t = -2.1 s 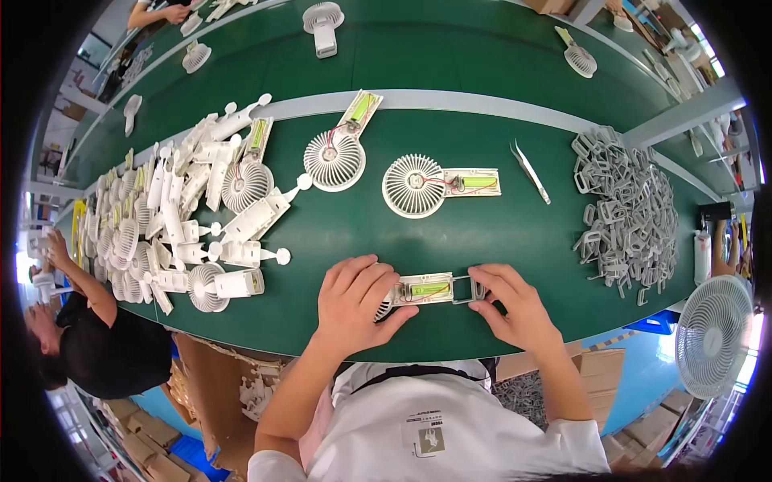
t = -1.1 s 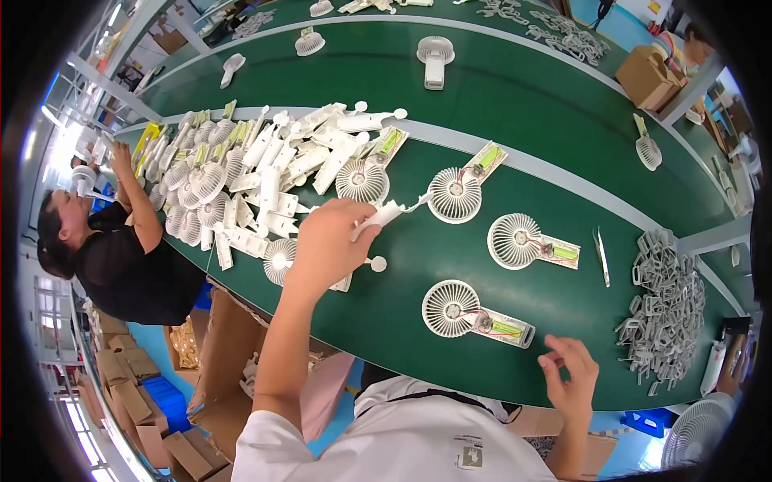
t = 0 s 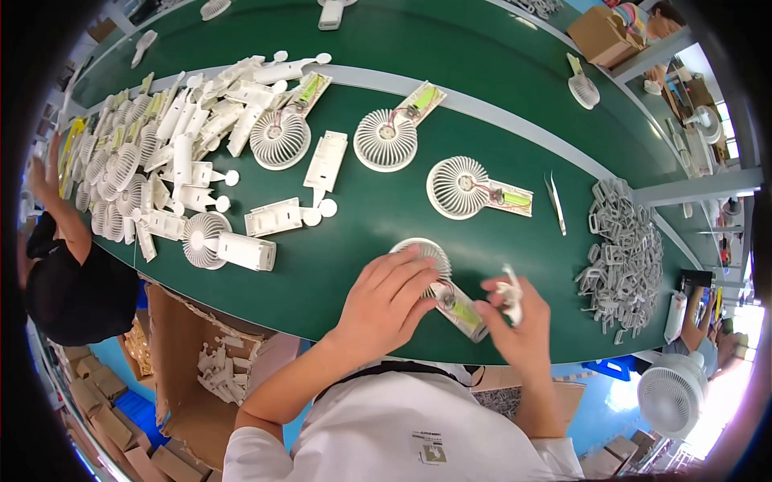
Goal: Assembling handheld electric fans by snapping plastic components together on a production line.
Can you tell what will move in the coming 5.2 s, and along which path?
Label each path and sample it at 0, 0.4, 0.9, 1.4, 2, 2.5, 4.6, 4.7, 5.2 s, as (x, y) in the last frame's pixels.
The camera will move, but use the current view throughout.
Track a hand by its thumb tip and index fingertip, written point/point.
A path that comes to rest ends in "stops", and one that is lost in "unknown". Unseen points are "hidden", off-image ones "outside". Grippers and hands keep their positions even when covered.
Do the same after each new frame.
white handheld fan: (439, 287) (446, 276) (450, 284) (446, 283) (440, 285) (441, 287) (459, 282) (461, 281) (463, 274)
grey plastic clip: (479, 333) (481, 337) (483, 341) (482, 342) (479, 344) (462, 354) hidden hidden hidden
white handle cover: (511, 298) (474, 300) (484, 272) (476, 273) (459, 251) (444, 239) (481, 308) (481, 307) (480, 302)
left hand: (427, 295)/(430, 270) (442, 301)/(443, 281) (440, 299)/(444, 286) (427, 313)/(452, 294) (422, 310)/(450, 292) (417, 302)/(456, 300) (440, 316)/(457, 293) (441, 314)/(456, 294) (428, 313)/(439, 298)
right hand: (480, 305)/(491, 296) (463, 304)/(469, 301) (460, 298)/(469, 295) (466, 295)/(475, 285) (455, 271)/(469, 251) (456, 269)/(458, 239) (456, 326)/(466, 292) (455, 323)/(463, 294) (449, 321)/(458, 299)

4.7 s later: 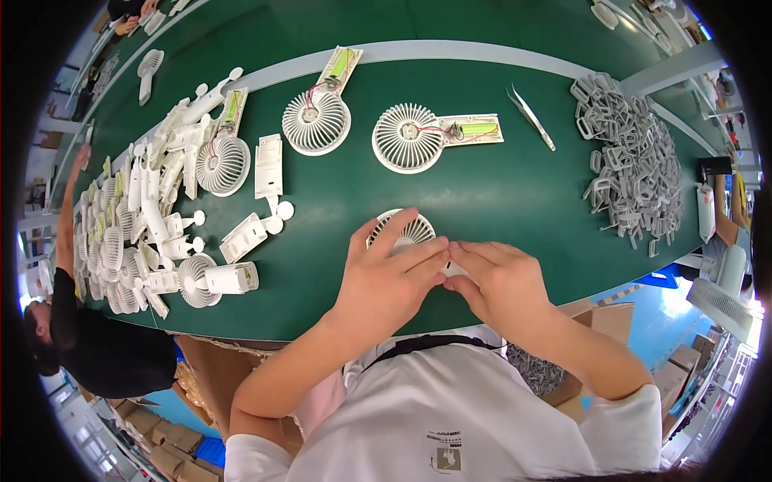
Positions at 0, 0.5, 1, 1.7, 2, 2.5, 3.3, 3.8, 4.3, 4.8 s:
white handheld fan: (422, 243) (426, 234) (430, 289) outside outside stops
white handle cover: (452, 266) (453, 262) (454, 295) (465, 6) outside stops
white handheld fan with covered handle: (216, 280) (216, 280) (216, 280) (216, 280) (197, 278) (186, 270) (317, 297) (439, 247) (396, 253) (392, 251)
white fan with exposed battery: (322, 106) (322, 106) (322, 106) (322, 106) (322, 106) (346, 98) (343, 84) stops
white fan with exposed battery: (431, 136) (431, 136) (431, 136) (431, 136) (431, 136) (412, 96) (437, 76) stops
grey plastic clip: hidden hidden hidden hidden hidden hidden hidden (585, 186) (502, 234) (502, 234)
left hand: (436, 277)/(444, 253) (424, 280)/(430, 261) (429, 311)/(398, 253) (266, 283)/(239, 267) (241, 259)/(227, 243) (350, 128)/(334, 86) (329, 319)/(314, 286) (433, 271)/(437, 234) (407, 279)/(398, 235) (609, 134)/(603, 94)
right hand: (455, 283)/(452, 250) (449, 282)/(451, 256) (451, 310)/(456, 281) (492, 32)/(491, 68) (444, 43)/(449, 28) (444, 127)/(388, 95) (447, 200)/(444, 183) (583, 188)/(594, 166) (549, 235)/(562, 201) (576, 190)/(593, 162)

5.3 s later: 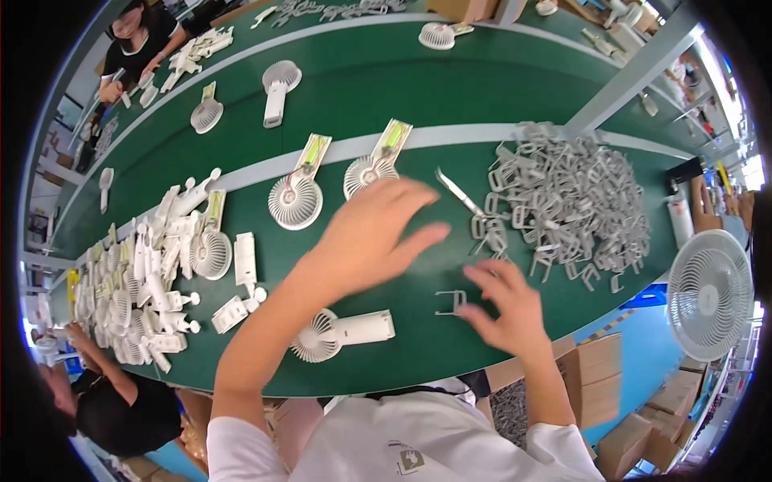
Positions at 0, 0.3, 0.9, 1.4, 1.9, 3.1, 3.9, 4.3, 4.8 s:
grey plastic clip: (454, 302) (423, 330) (406, 323) (406, 322) (407, 324) (361, 325) hidden hidden hidden
left hand: (440, 247)/(432, 202) (362, 360)/(347, 312) (355, 347)/(339, 316) (355, 346)/(338, 316) (356, 345)/(339, 316) (348, 342)/(331, 316) (357, 343)/(349, 315) (359, 344)/(355, 313) (364, 343)/(357, 315)
right hand: (478, 293)/(483, 264) (420, 341)/(415, 310) (399, 337)/(386, 309) (401, 336)/(384, 309) (403, 342)/(386, 312) (384, 337)/(373, 316) (379, 342)/(363, 310) (398, 342)/(376, 313) (394, 343)/(372, 315)

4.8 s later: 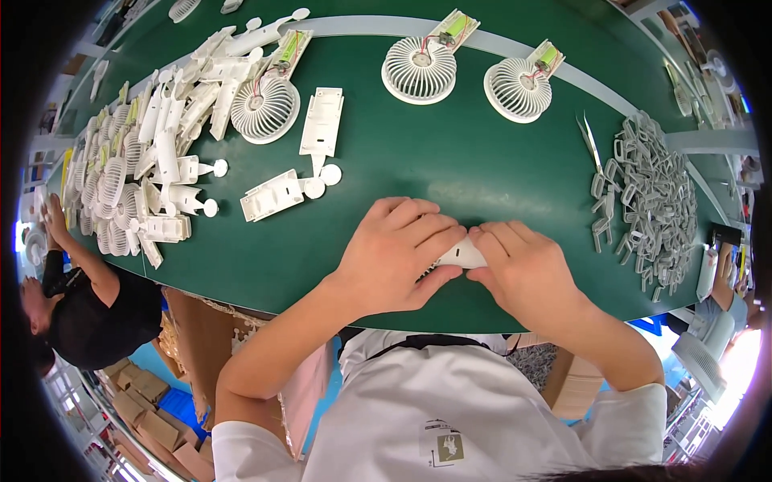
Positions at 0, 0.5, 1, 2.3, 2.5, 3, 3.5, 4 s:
white handheld fan with covered handle: (449, 253) (453, 247) (439, 265) outside outside stops
white handheld fan: hidden hidden hidden outside outside outside (464, 268) (430, 245)
left hand: (449, 270)/(459, 233) (443, 271)/(457, 237) (434, 286)/(409, 220) outside outside outside (413, 271)/(427, 229) (400, 252)/(408, 212)
right hand: (481, 279)/(475, 239) (470, 275)/(472, 247) (459, 284)/(468, 252) (580, 47)/(570, 54) (608, 51)/(626, 40) (599, 214)/(604, 195) (584, 183)/(590, 170) (584, 244)/(577, 238)

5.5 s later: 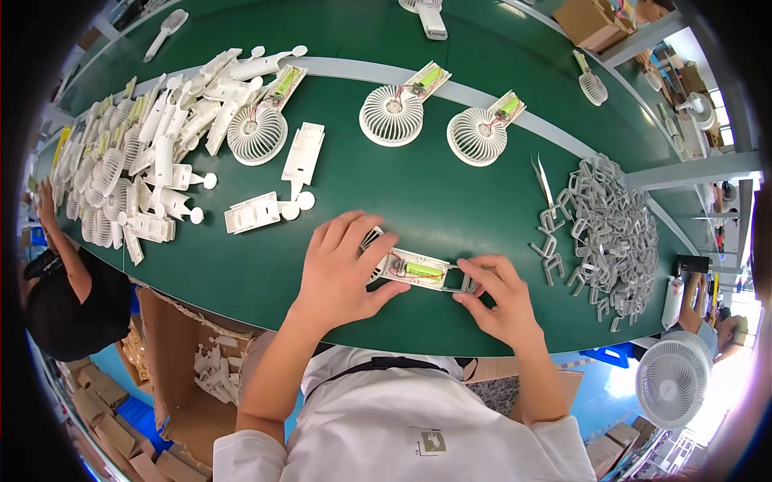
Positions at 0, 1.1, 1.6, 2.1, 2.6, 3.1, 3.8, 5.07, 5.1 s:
white handheld fan: (396, 261) (386, 248) (423, 260) (427, 261) (426, 264) (428, 269) (430, 273) (412, 266) (412, 267)
grey plastic clip: (466, 281) (454, 278) (458, 292) (462, 305) (465, 318) (447, 334) (436, 342) hidden hidden
white handle cover: (303, 157) (477, 370) (482, 275) (466, 253) (457, 250) (447, 219) (438, 221) (439, 279) (442, 280)
left hand: (398, 284)/(392, 241) (451, 366)/(470, 353) (414, 277)/(415, 249) (421, 280)/(418, 254) (408, 290)/(436, 266) (405, 289)/(434, 275) (404, 289)/(439, 284) (397, 317)/(405, 300) (392, 316)/(398, 298)
right hand: (460, 300)/(460, 265) (510, 354)/(453, 343) (463, 278)/(465, 273) (446, 269)/(450, 265) (453, 273)/(452, 265) (438, 244)/(447, 219) (447, 248)/(446, 209) (444, 314)/(440, 262) (448, 316)/(446, 264)

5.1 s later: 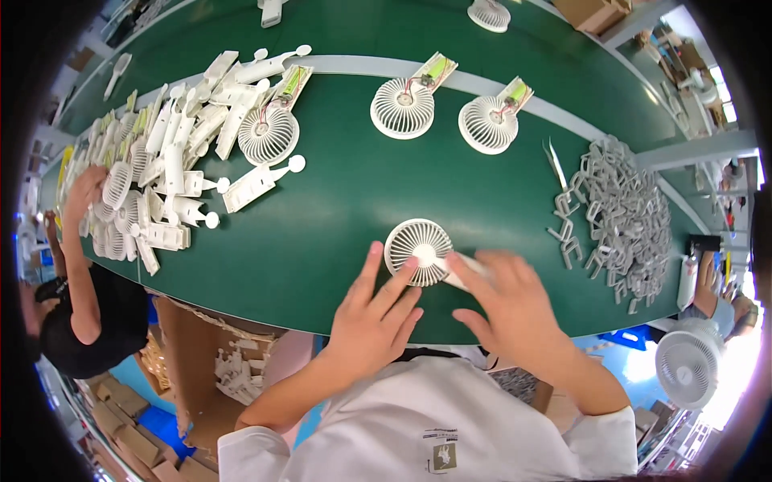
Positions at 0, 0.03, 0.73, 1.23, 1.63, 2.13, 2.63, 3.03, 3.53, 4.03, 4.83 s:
white handheld fan: (434, 258) (433, 259) (414, 250) (417, 253) (408, 292) (406, 317) (398, 313) (418, 241) (496, 25) (460, 8) (460, 8)
white handle cover: (462, 270) (464, 270) (431, 272) (434, 264) (433, 296) (434, 330) (446, 293) (455, 261) (507, 34) (475, 23) (475, 23)
white fan with exposed battery: (489, 13) (489, 13) (489, 13) (489, 13) (489, 13) (489, 13) (489, 13) (489, 13) (489, 13) outside (429, 243)
left hand: (420, 309)/(428, 292) (415, 309)/(421, 291) (435, 276)/(451, 255) (431, 278)/(437, 224) (423, 308)/(407, 261) (420, 348)/(429, 276) (439, 327)/(423, 276) (461, 246)/(448, 172) (384, 17)/outside outside (405, 283)/(414, 246)
right hand: (467, 304)/(462, 252) (471, 306)/(469, 254) (459, 287)/(456, 265) (454, 289)/(457, 260) (457, 312)/(467, 285) (470, 344)/(462, 333) (422, 325)/(440, 289) (490, 271)/(480, 215) (523, 41)/(535, 18) (553, 268)/(578, 242) (558, 171)/(564, 163)

